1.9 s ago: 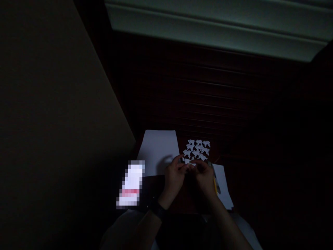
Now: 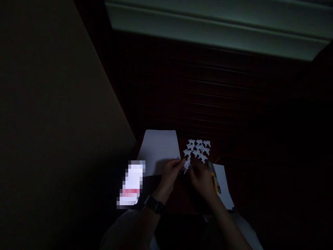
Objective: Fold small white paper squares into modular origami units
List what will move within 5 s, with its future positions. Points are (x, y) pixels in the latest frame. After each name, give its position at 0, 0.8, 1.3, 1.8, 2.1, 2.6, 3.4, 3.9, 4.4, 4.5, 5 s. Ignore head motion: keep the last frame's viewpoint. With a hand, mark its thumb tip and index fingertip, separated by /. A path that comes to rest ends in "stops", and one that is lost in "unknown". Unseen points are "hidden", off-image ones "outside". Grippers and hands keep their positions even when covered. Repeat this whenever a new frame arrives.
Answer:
small folded white paper piece: (187, 165) (187, 165) (188, 165) (189, 174) (189, 174) (189, 176) (189, 162) (190, 165) stops
left hand: (185, 161)/(187, 163) (186, 161)/(187, 163) (186, 161)/(187, 163) (188, 164)/(190, 165) (189, 165)/(190, 166) (191, 166)/(193, 165) (188, 164)/(188, 162) (191, 166)/(191, 164) (191, 171)/(191, 167) stops

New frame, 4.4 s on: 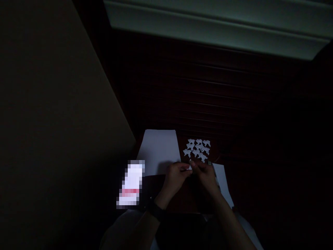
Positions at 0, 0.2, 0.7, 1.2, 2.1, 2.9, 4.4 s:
small folded white paper piece: (190, 167) (190, 166) (191, 167) (192, 167) (192, 168) (190, 165) (187, 187)
left hand: (191, 171)/(191, 167) (191, 170)/(191, 167) (193, 170)/(192, 167) (193, 170)/(192, 167) (193, 170)/(194, 167) (189, 168)/(187, 162) (184, 191)/(185, 186)

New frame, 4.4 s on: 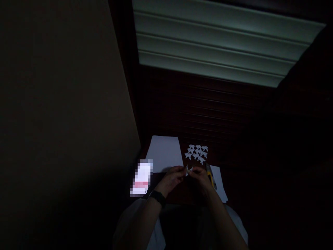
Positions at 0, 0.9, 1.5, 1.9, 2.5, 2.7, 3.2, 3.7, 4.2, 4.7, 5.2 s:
small folded white paper piece: (188, 170) (190, 165) (188, 168) (189, 169) (188, 166) (188, 167) (187, 165) (188, 165) (189, 165) (187, 163) (189, 167)
left hand: (186, 171)/(187, 170) (191, 168)/(190, 163) (188, 167)/(188, 169) (188, 166)/(188, 168) (191, 168)/(190, 164) (192, 168)/(191, 167) (187, 165)/(184, 166) (188, 165)/(187, 166) (189, 165)/(190, 163) (187, 164)/(186, 161) (189, 166)/(188, 164)
right hand: (190, 172)/(190, 172) (192, 167)/(191, 166) (187, 170)/(187, 167) (186, 171)/(187, 167) (188, 171)/(189, 164) (188, 173)/(188, 164) (186, 169)/(187, 164) (189, 169)/(189, 163) (192, 168)/(191, 161) (193, 166)/(191, 160) (191, 167)/(190, 163)

